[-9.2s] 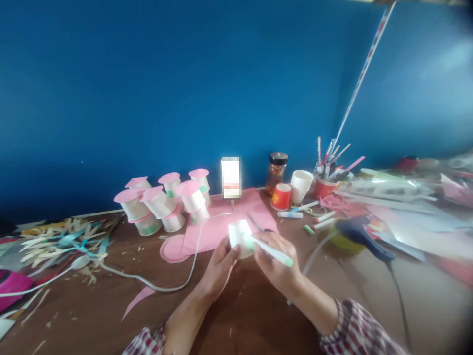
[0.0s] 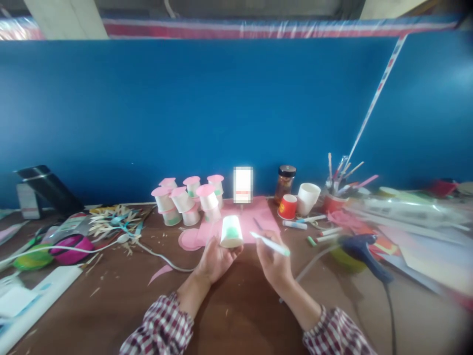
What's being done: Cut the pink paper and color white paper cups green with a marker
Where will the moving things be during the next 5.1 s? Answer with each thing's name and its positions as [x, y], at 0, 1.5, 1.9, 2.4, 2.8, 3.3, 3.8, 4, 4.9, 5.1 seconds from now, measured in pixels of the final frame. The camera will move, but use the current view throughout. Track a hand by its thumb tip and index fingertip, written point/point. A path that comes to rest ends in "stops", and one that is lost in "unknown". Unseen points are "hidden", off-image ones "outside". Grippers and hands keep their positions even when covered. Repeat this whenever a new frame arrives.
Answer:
white marker with green end: [271, 244] [274, 239] [273, 241] [274, 242] [274, 246] [263, 248] [264, 247] [263, 246] [272, 244] [274, 244]
left hand: [221, 231]/[231, 230] [230, 237]/[236, 231] [232, 238]/[236, 236] [231, 237]/[235, 238] [233, 238]/[237, 235] [233, 238]/[242, 237] [234, 239]/[243, 237] [234, 239]/[240, 237] [230, 235]/[232, 240] [230, 236]/[233, 240]
right hand: [260, 240]/[258, 238] [262, 236]/[259, 241] [260, 238]/[258, 241] [260, 237]/[260, 236] [262, 239]/[261, 231] [250, 246]/[252, 236] [252, 244]/[253, 236] [252, 244]/[253, 234] [261, 241]/[260, 245] [262, 239]/[261, 236]

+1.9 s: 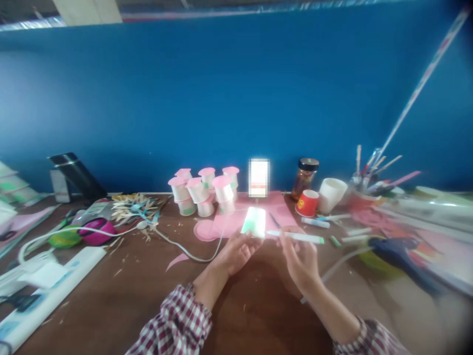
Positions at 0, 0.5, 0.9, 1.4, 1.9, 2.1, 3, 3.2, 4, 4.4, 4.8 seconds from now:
white marker with green end: [298, 237] [298, 238] [298, 242] [285, 244] [286, 243] [284, 241] [295, 240] [297, 240] [289, 245] stops
right hand: [283, 232]/[280, 236] [283, 231]/[281, 231] [284, 234]/[282, 225] [270, 240]/[272, 230] [272, 239]/[273, 230] [272, 238]/[273, 228] [283, 236]/[281, 240] [284, 234]/[282, 230] [276, 242]/[274, 241] stops

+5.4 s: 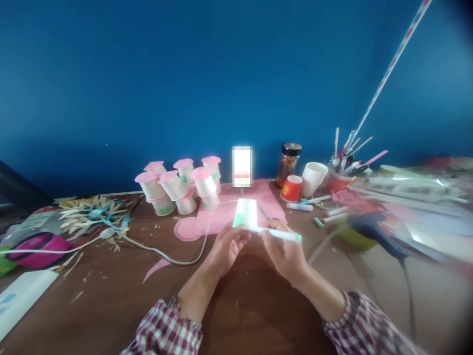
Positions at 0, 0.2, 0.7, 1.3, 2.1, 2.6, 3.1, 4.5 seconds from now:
white marker with green end: [278, 234] [278, 233] [278, 232] [279, 232] [278, 233] [279, 231] [279, 229] [289, 225]
right hand: [265, 232]/[262, 231] [265, 232]/[262, 232] [265, 231]/[262, 232] [266, 231]/[265, 234] [266, 230]/[265, 235] [268, 229]/[266, 234] [269, 228]/[268, 233] [277, 222]/[273, 225]

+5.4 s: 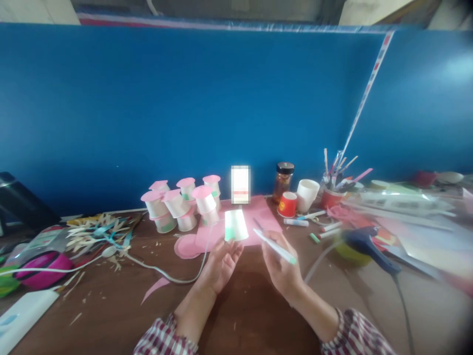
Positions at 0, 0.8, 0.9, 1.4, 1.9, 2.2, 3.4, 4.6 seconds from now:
white paper cup with green coloring: [236, 226] [241, 231] [241, 232] [252, 242] [235, 249] [218, 253] [150, 245] [157, 242]
white marker with green end: [276, 248] [274, 245] [274, 243] [279, 238] [287, 236] [288, 235] [283, 238] [310, 223]
left hand: [232, 239]/[233, 231] [245, 246]/[235, 230] [245, 247]/[235, 230] [253, 259]/[242, 234] [239, 263]/[226, 241] [221, 265]/[208, 242] [156, 259]/[145, 243] [275, 238]/[275, 244]
right hand: [265, 243]/[262, 239] [268, 241]/[262, 231] [269, 240]/[264, 229] [270, 238]/[270, 220] [280, 234]/[281, 219] [279, 232]/[281, 218] [275, 235]/[274, 223] [307, 220]/[313, 204]

